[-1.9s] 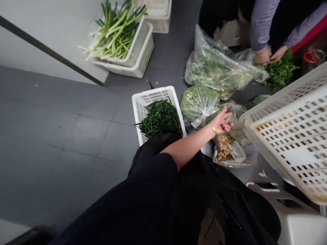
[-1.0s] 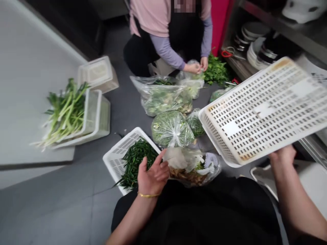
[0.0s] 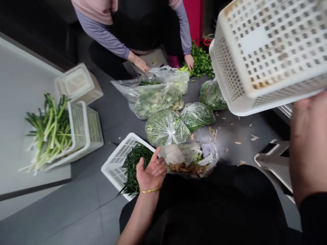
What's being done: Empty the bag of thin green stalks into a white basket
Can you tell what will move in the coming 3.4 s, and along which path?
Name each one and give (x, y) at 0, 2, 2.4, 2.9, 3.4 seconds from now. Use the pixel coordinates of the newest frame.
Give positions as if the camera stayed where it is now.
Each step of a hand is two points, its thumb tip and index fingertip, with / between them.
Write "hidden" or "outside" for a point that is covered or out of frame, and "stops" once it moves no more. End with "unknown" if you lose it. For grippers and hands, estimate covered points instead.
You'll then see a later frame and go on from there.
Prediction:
empty white perforated basket: (271, 54) (203, 114) (210, 122) (211, 125) (217, 131)
left hand: (114, 158)/(130, 148) (103, 152)/(118, 144) (102, 151)/(117, 143) (102, 152)/(117, 143) (109, 154)/(121, 149)
right hand: outside/(322, 99) (165, 153)/(165, 148) (204, 144)/(204, 138) (203, 153)/(198, 152) (181, 156)/(184, 159)

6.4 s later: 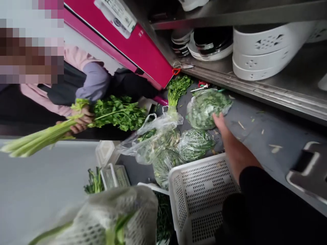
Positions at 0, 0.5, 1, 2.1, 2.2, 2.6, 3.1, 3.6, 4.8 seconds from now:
empty white perforated basket: (204, 201) (204, 201) (204, 201) (152, 190) (143, 186) (129, 195) (141, 183) (145, 185) (149, 180)
plastic bag of vegetable scraps: hidden (166, 152) (226, 121) (211, 109) stops
loose tan vegetable peelings: (261, 140) (261, 140) (261, 140) (261, 140) (232, 164) (223, 157) (213, 160) (218, 155) (227, 165)

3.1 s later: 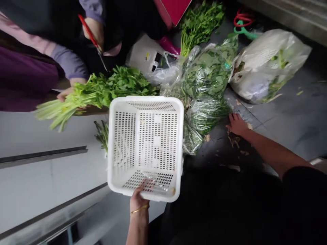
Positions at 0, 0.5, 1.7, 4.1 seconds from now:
empty white perforated basket: (146, 148) (150, 151) (156, 147) (166, 141)
loose tan vegetable peelings: (236, 140) (243, 135) (252, 148) (235, 147)
left hand: (114, 186)/(115, 181) (117, 188)/(119, 182) (122, 180)/(122, 174) (124, 185)/(125, 179)
right hand: (199, 129)/(201, 118) (180, 145)/(174, 140) (212, 139)/(213, 129) (206, 146)/(205, 142)

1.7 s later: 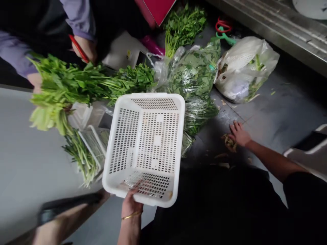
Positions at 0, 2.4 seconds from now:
empty white perforated basket: (145, 148) (154, 141)
loose tan vegetable peelings: (230, 142) (217, 142)
right hand: (197, 137)/(198, 127) (192, 143)/(191, 139)

